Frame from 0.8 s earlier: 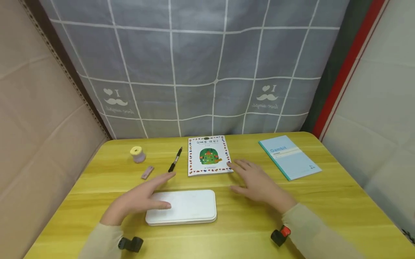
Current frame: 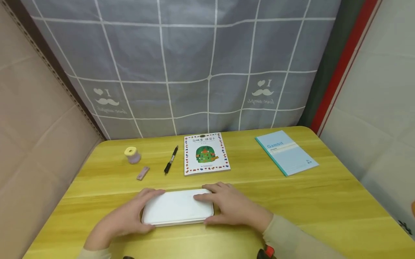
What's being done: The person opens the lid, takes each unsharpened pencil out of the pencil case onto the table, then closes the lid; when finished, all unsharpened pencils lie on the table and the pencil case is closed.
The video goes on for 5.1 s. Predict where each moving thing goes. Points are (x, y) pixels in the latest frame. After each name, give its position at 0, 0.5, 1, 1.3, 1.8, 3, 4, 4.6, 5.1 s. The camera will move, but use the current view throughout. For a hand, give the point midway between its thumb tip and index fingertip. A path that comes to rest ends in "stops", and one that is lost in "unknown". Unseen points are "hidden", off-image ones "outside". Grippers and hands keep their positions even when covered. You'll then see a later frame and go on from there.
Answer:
white pencil case: (178, 207) (178, 207) (177, 207) (177, 206) (177, 205) (180, 197) stops
red and black striped pencil: hidden hidden hidden hidden hidden (179, 196) (179, 196) (178, 201) (185, 188)
left hand: (158, 211) (158, 211) (158, 210) (157, 211) (152, 204) (149, 200) stops
right hand: (197, 212) (199, 214) (200, 211) (199, 209) (199, 197) (208, 179) (192, 201) (192, 201) (199, 188)

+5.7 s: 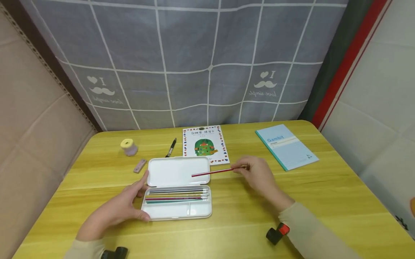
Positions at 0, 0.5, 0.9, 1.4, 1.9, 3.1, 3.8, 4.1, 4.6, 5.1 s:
red and black striped pencil: (219, 171) (245, 168) stops
yellow and black striped pencil: (177, 196) (177, 196) (177, 196) (177, 196) (177, 196) (177, 196) (176, 195) (176, 193) (190, 180) (214, 173)
right hand: (233, 170) (256, 168) (259, 169) (258, 171) (248, 160) (192, 195) (190, 195) (191, 193) (208, 179) (230, 171)

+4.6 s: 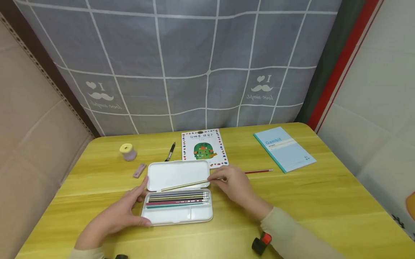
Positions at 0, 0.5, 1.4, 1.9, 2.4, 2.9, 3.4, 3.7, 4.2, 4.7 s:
yellow and black striped pencil: (191, 184) (215, 176) (239, 178) (244, 179) (247, 178) stops
right hand: (209, 183) (231, 175) (255, 176) (260, 177) (263, 177) (263, 176) (261, 174) (251, 167) (222, 170) (201, 186)

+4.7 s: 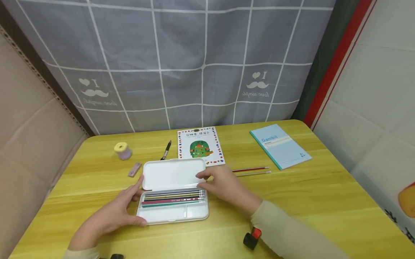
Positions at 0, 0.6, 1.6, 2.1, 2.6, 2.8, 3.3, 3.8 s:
dark red pencil: (172, 201) (172, 201) (173, 200) (172, 200) (182, 189) (191, 182) (213, 176) (233, 173)
right hand: (196, 183) (187, 197) (185, 200) (186, 198) (198, 187) (207, 181) (228, 174) (247, 171)

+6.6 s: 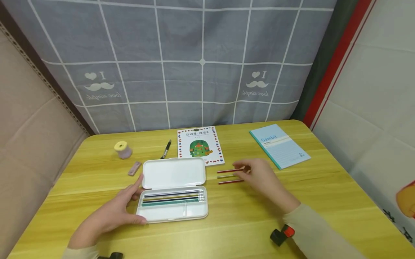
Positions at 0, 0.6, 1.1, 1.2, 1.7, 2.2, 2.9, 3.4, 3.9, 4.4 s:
black pencil: hidden (172, 194) (172, 194) (172, 194) (172, 196) (171, 196) (174, 186) (188, 178) (206, 178) (230, 180)
right hand: (233, 171) (193, 188) (183, 196) (183, 196) (181, 200) (181, 197) (188, 185) (202, 179) (220, 179) (242, 180)

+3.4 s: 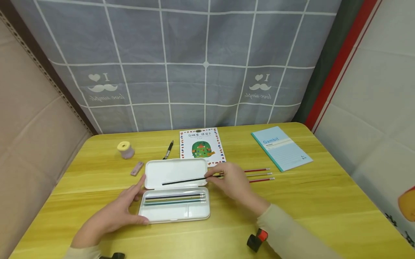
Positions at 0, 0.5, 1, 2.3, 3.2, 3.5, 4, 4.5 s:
black pencil: (193, 180) (211, 180) (234, 182) (252, 188) stops
right hand: (205, 180) (223, 181) (245, 182) (260, 189) (229, 183) (210, 192) (195, 197) (190, 199)

